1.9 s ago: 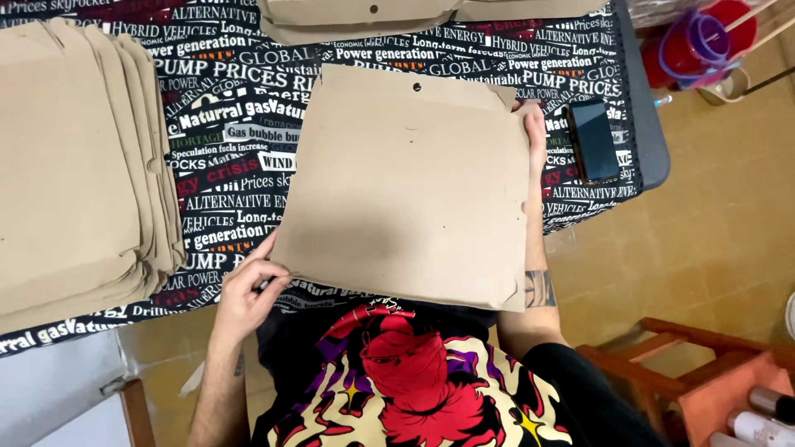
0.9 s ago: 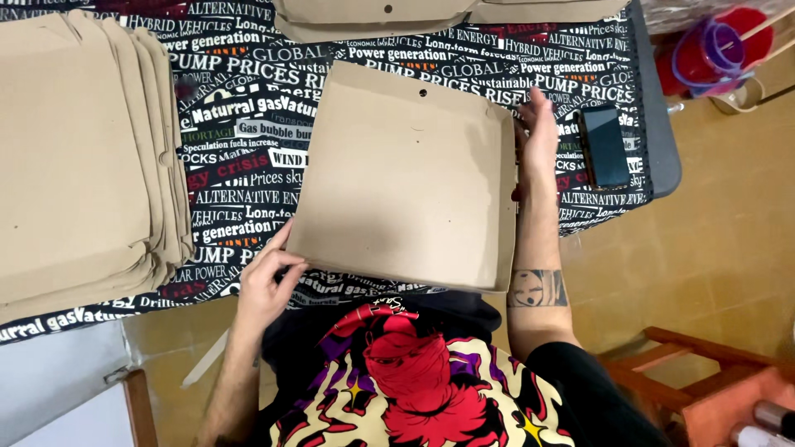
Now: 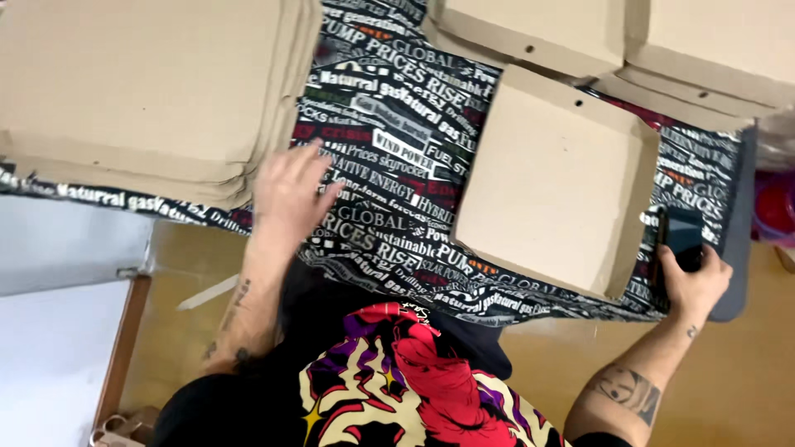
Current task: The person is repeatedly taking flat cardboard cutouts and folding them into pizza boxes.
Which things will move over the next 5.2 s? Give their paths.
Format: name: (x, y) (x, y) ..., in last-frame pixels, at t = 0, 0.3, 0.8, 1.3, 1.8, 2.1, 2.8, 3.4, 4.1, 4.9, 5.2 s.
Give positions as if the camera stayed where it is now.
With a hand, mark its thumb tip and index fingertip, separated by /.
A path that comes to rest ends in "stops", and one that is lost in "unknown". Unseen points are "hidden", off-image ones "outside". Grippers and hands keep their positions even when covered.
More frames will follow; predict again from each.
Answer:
cardboard pizza box base: (137, 68) (115, 81) (110, 81) (315, 115) (347, 126) (327, 135) (320, 123) (298, 109) (216, 134) (213, 138) (214, 125)
left hand: (348, 186)/(336, 160) (247, 167)/(228, 155) (241, 150)/(240, 159) (362, 268)/(338, 265) (344, 278)/(339, 266) (328, 271)/(319, 265) (347, 248)/(331, 243) (295, 234)/(284, 234) (122, 213)/(123, 168) (296, 245)/(284, 247) (292, 239)/(282, 237)
right hand: (666, 250)/(706, 246) (666, 248)/(702, 242) (575, 245)/(613, 224) (397, 253)/(413, 206) (360, 261)/(373, 227) (348, 247)/(362, 227) (340, 239)/(353, 237) (374, 234)/(386, 197) (323, 229)/(316, 191) (295, 241)/(308, 223) (317, 239)/(315, 216)

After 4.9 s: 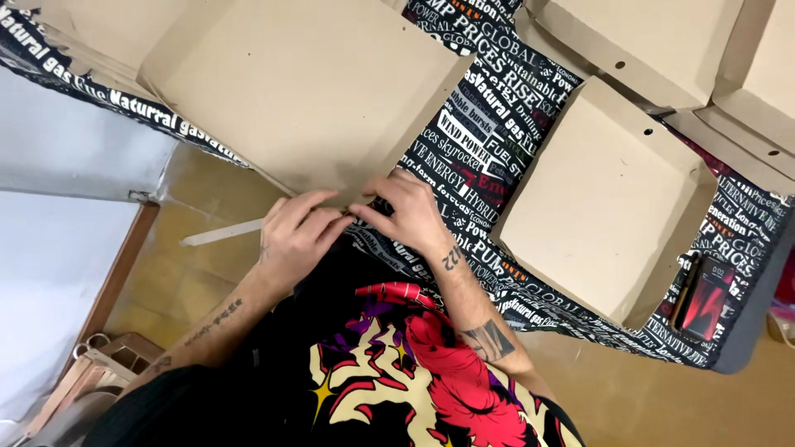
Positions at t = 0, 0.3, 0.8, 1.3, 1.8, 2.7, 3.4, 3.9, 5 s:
cardboard pizza box lid: (605, 202) (605, 202) (605, 202) (640, 220) (671, 234) (711, 230) (717, 221) (574, 169) (552, 174)
cardboard pizza box base: (304, 87) (303, 73) (346, 49) (432, 100) (491, 142) (522, 173) (529, 164) (468, 145) hidden
left hand: (349, 212)/(336, 212) (344, 205)/(336, 201) (334, 201)/(327, 203) (341, 216)/(335, 212) (382, 234)/(379, 236) (422, 235)/(420, 232) (431, 219)/(422, 214) (441, 232)/(434, 211) (481, 93)/(473, 71)
right hand: (349, 208)/(363, 193) (368, 211)/(371, 187) (580, 300)/(543, 298) (628, 318)/(621, 323) (679, 323)/(666, 311) (634, 302)/(689, 314) (637, 287)/(689, 293) (498, 250)/(523, 224) (567, 263)/(601, 252)

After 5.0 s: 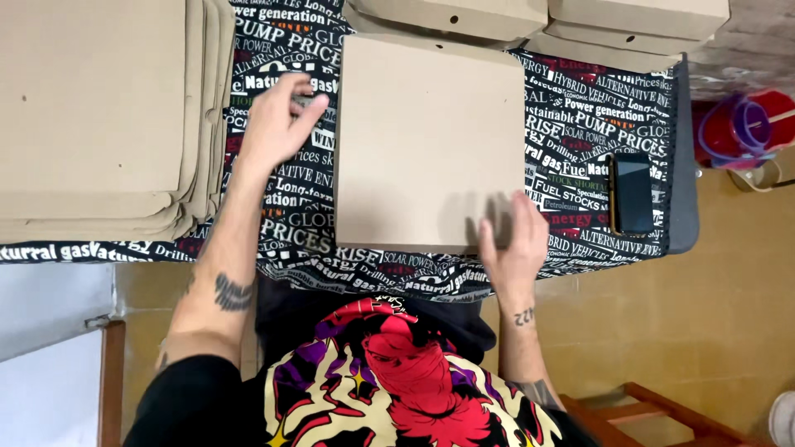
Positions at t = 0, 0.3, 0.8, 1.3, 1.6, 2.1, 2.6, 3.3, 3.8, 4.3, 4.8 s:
cardboard pizza box lid: (431, 144) (442, 141) (462, 140) (467, 142) (463, 144) (454, 153) outside outside outside stops
cardboard cutout with three side flaps: (81, 93) (81, 93) (81, 93) (81, 93) (81, 93) (81, 93) (81, 93) (81, 93) (81, 93) outside (14, 124)
left hand: (326, 99)/(314, 81) (381, 32)/(365, 50) (386, 41)/(367, 55) (376, 24)/(344, 42) (390, 42)/(362, 60) (363, 54)/(369, 46) outside outside (353, 52)/outside (168, 158)/(151, 157) (229, 211)/(232, 182)
right hand: (481, 220)/(506, 196) (505, 222)/(524, 212) (504, 223)/(525, 210) (501, 221)/(520, 208) (499, 221)/(518, 208) (504, 222)/(521, 206) (520, 221)/(543, 202) (504, 221)/(515, 207) (502, 221)/(505, 210) (501, 221)/(503, 210) (493, 217)/(499, 206)

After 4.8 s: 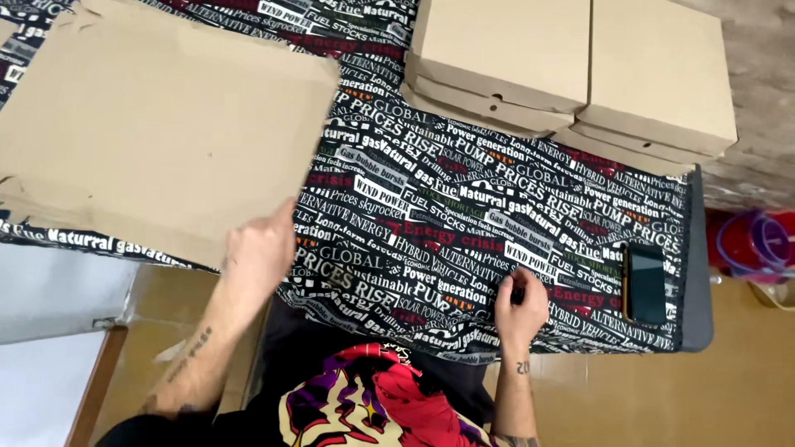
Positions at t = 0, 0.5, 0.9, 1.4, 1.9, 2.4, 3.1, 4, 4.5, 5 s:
cardboard cutout with three side flaps: (168, 130) (422, 222) (422, 222) (409, 222) (408, 214) (442, 197) (490, 213) (515, 221) (521, 225) (521, 225)
cardboard cutout with corner tabs: hidden (219, 124) (219, 124) (219, 124) (219, 124) (219, 124) (219, 124) (219, 124) (115, 161) (194, 158)
left hand: (283, 227)/(292, 204) (422, 343)/(437, 326) (391, 351)/(394, 341) (397, 350)/(386, 347) (403, 331)/(384, 330) (392, 293)/(379, 293) (422, 282)/(419, 261) (265, 212)/(255, 206) (219, 205)/(217, 207) (293, 258)/(300, 257)
right hand: (511, 279)/(518, 268) (532, 236)/(541, 229) (556, 241)/(538, 227) (542, 233)/(520, 220) (532, 230)/(517, 224) (558, 253)/(552, 243) (584, 293)/(585, 284) (452, 288)/(458, 272) (473, 294)/(472, 281) (415, 280)/(419, 252)

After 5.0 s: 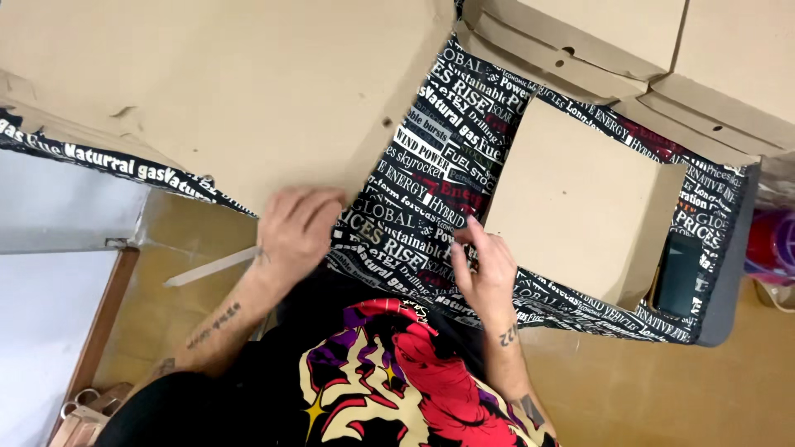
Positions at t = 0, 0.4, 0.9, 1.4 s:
cardboard cutout with corner tabs: (255, 81) (362, 139) (346, 137) (357, 129)
left hand: (335, 207)/(341, 207) (347, 296)/(336, 256) (339, 262)/(325, 259) (339, 246)/(323, 248)
right hand: (456, 244)/(468, 216) (408, 241)/(416, 226) (390, 239)/(402, 230) (415, 231)/(435, 207)

